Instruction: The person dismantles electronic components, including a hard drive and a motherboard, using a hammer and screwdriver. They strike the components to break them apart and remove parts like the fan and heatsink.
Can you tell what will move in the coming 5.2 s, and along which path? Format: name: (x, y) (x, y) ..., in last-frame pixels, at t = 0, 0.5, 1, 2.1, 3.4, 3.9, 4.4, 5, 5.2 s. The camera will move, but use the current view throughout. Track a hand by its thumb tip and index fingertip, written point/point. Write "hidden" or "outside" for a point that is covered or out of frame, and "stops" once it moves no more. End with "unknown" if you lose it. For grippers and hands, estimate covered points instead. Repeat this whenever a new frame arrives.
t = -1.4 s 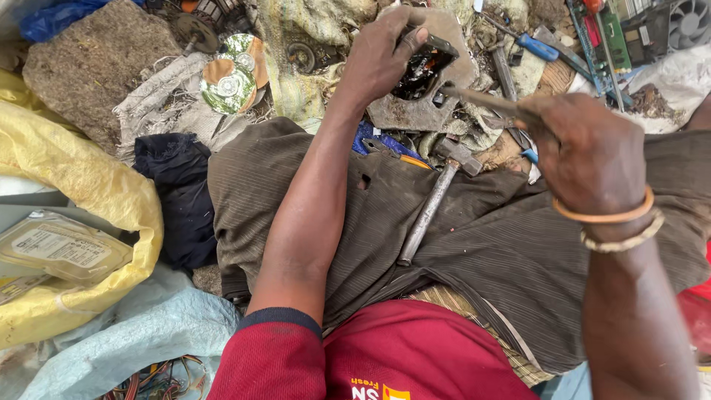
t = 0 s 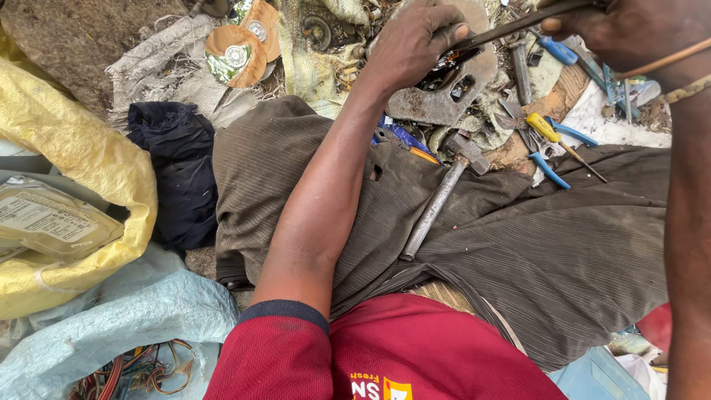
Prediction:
black opened hard drive: (447, 67) (454, 54) (459, 51) hidden hidden hidden hidden hidden hidden
flat steel chisel: (517, 24) (486, 20) (482, 21) (485, 37) (481, 44) (478, 32) (485, 49) (485, 36) (483, 40)
metal-handled hammer: (441, 197) (441, 197) (441, 197) (659, 157) (689, 96) outside (588, 81) (675, 218) (643, 194)
left hand: (468, 32)/(457, 31) (463, 27)/(461, 19) (472, 64)/(461, 32) (484, 46)/(485, 39) (479, 52)/outside (479, 43)/outside (483, 44)/(479, 36) (483, 46)/(482, 28) (485, 49)/(485, 25)
right hand: (549, 26)/(555, 17) (503, 15)/(503, 10) (493, 37)/outside (628, 105)/(625, 96) (583, 104)/(559, 122) (679, 130)/(676, 126) (577, 115)/(577, 117) (689, 124)/(672, 146) (658, 114)/(648, 126)

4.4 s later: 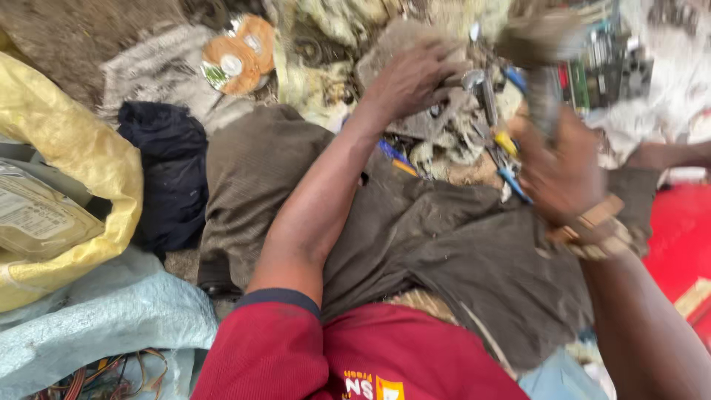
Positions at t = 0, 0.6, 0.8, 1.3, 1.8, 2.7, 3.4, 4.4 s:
black opened hard drive: hidden hidden hidden (428, 80) (428, 80) (415, 74) (411, 70) (413, 85)
flat steel chisel: (458, 80) (458, 70) (456, 72) (436, 51) outside (316, 62) stops
metal-handled hammer: (544, 106) (620, 213) (594, 194) (542, 186) (447, 229) stops
left hand: (456, 77)/(453, 70) (456, 78)/(455, 63) (458, 81)/(457, 61) (447, 62)/(441, 51) outside/(353, 4) (374, 56)/(346, 47) (384, 45)/(351, 51) (388, 49)/(379, 21)
right hand: (537, 135)/(537, 138) (623, 140)/(613, 160) (600, 132)/(593, 144) (529, 184)/(515, 198) (445, 213)/(460, 211) (423, 90)/(428, 91) (411, 103)/(425, 96) (413, 155)/(427, 171)

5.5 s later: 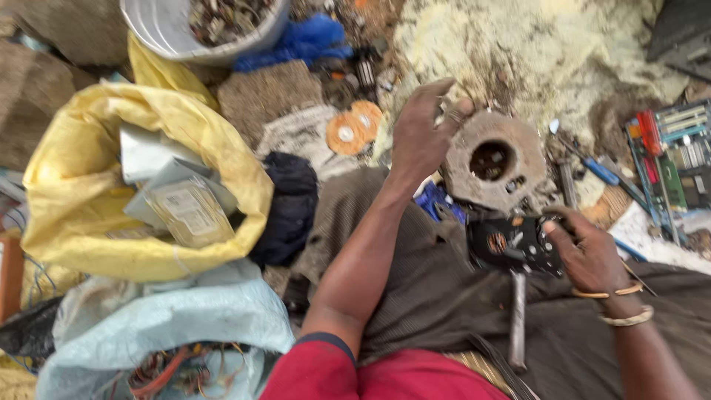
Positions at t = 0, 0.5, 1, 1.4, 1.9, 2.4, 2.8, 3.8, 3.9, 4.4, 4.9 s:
small shiny metal bracket: hidden hidden hidden hidden hidden (541, 240) (543, 265) (593, 256) (593, 256) (543, 251) (500, 247)
left hand: (457, 108)/(449, 86) (338, 71)/(343, 68) (397, 74)/(401, 72) (462, 146)/(459, 141) (496, 214)/(504, 212) (544, 253)/(547, 244) (541, 269)/(543, 261) (485, 128)/(484, 124) (491, 128)/(486, 123) (494, 121)/(488, 113) (451, 86)/(454, 77)
right hand: (537, 225)/(537, 210) (432, 58)/(448, 26) (483, 341)/(483, 321) (479, 376)/(474, 344) (528, 341)/(523, 316) (575, 297)/(587, 276) (572, 281)/(569, 277) (540, 183)/(544, 185) (542, 175)/(546, 176) (557, 177)/(560, 179) (512, 241)/(512, 234)

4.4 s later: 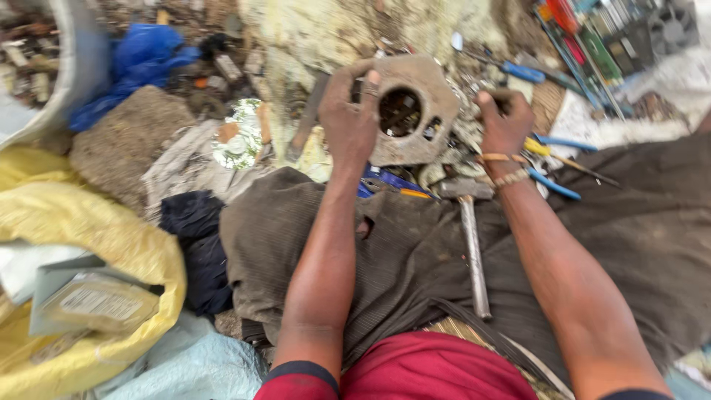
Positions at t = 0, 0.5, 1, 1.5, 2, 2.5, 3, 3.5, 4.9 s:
blue motherboard with fan: (617, 44) (617, 44) (617, 44) (617, 44) (617, 44) (602, 41) (615, 38) (630, 59) (379, 123)
long red-handled screwdriver: (573, 33) (573, 33) (573, 33) (573, 33) (573, 33) (573, 33) (573, 33) hidden (619, 61)
small shiny metal bracket: (495, 177) (454, 187) hidden hidden hidden hidden hidden hidden hidden
left hand: (376, 72)/(369, 64) (307, 55)/(308, 41) (260, 63)/(247, 56) (279, 69)/(269, 63) (290, 77)/(280, 70) (306, 77)/(294, 67) (317, 70)/(306, 61) (320, 60)/(308, 51) (412, 151)/(414, 77)
right hand: (480, 96)/(485, 96) (460, 179)/(459, 172) (294, 48)/outside (558, 221)/(561, 201) (550, 214)/(552, 195) (617, 67)/(697, 13) (624, 69)/(686, 22) (628, 96)/(692, 78) (607, 72)/(617, 57)

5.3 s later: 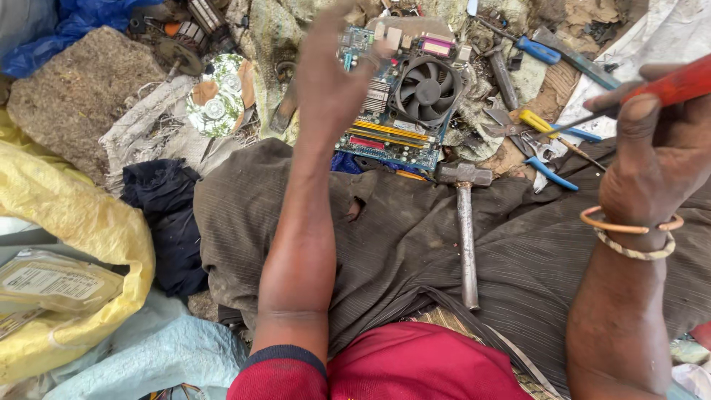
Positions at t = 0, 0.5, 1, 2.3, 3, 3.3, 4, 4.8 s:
blue motherboard with fan: (387, 102) (379, 96) (385, 92) (384, 94) (383, 92) (383, 95) (393, 89) (399, 93)
long red-handled screwdriver: (633, 102) (578, 137) (619, 151) (522, 126) (508, 128) (504, 126) (613, 173) (572, 115)
left hand: (405, 67)/(377, 2) (427, 131)/(446, 55) (427, 120)/(459, 56) (464, 140)/(467, 125) (465, 148)/(467, 132) (412, 91)/(393, 56) (373, 85)/(331, 72) (364, 72)/(325, 55)
right hand: (637, 105)/(650, 81) (558, 150)/(578, 142) (620, 150)/(653, 144) (643, 117)/(595, 127) (630, 138)/(577, 140) (561, 123)/(537, 130) (625, 194)/(611, 160) (565, 134)/(595, 114)

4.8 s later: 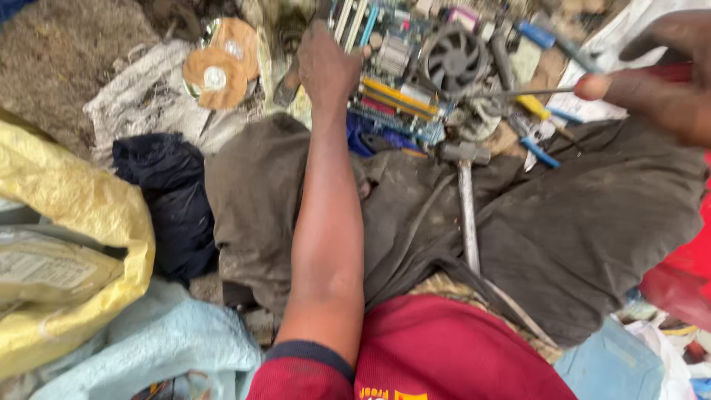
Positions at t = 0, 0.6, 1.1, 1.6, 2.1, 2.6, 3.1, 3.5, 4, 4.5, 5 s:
blue motherboard with fan: (405, 67) (426, 70) (406, 67) (397, 64) (395, 63) (404, 66) (399, 69) (397, 66) stops
long red-handled screwdriver: (578, 89) (549, 80) (532, 76) (542, 84) (541, 72) (629, 86) (514, 58) (493, 60) (468, 59) (493, 58) (481, 52)
left hand: (365, 46)/(326, 25) (482, 90)/(481, 72) (363, 33)/outside (355, 32)/outside (351, 35)/outside (401, 16)/(392, 4) (435, 76)/(442, 61) (444, 83)/(448, 73) (441, 92)/(444, 86) (452, 82)/(452, 75) (448, 77)/(451, 69)
right hand: (575, 104)/(601, 87) (511, 79)/(541, 33) (486, 84)/(500, 67) (490, 93)/(508, 77) (489, 97)/(503, 79) (558, 72)/(578, 67) (461, 63)/(472, 58) (446, 69)/(459, 55) (567, 15)/(523, 47) (521, 66)/(534, 33) (530, 71)/(510, 42)

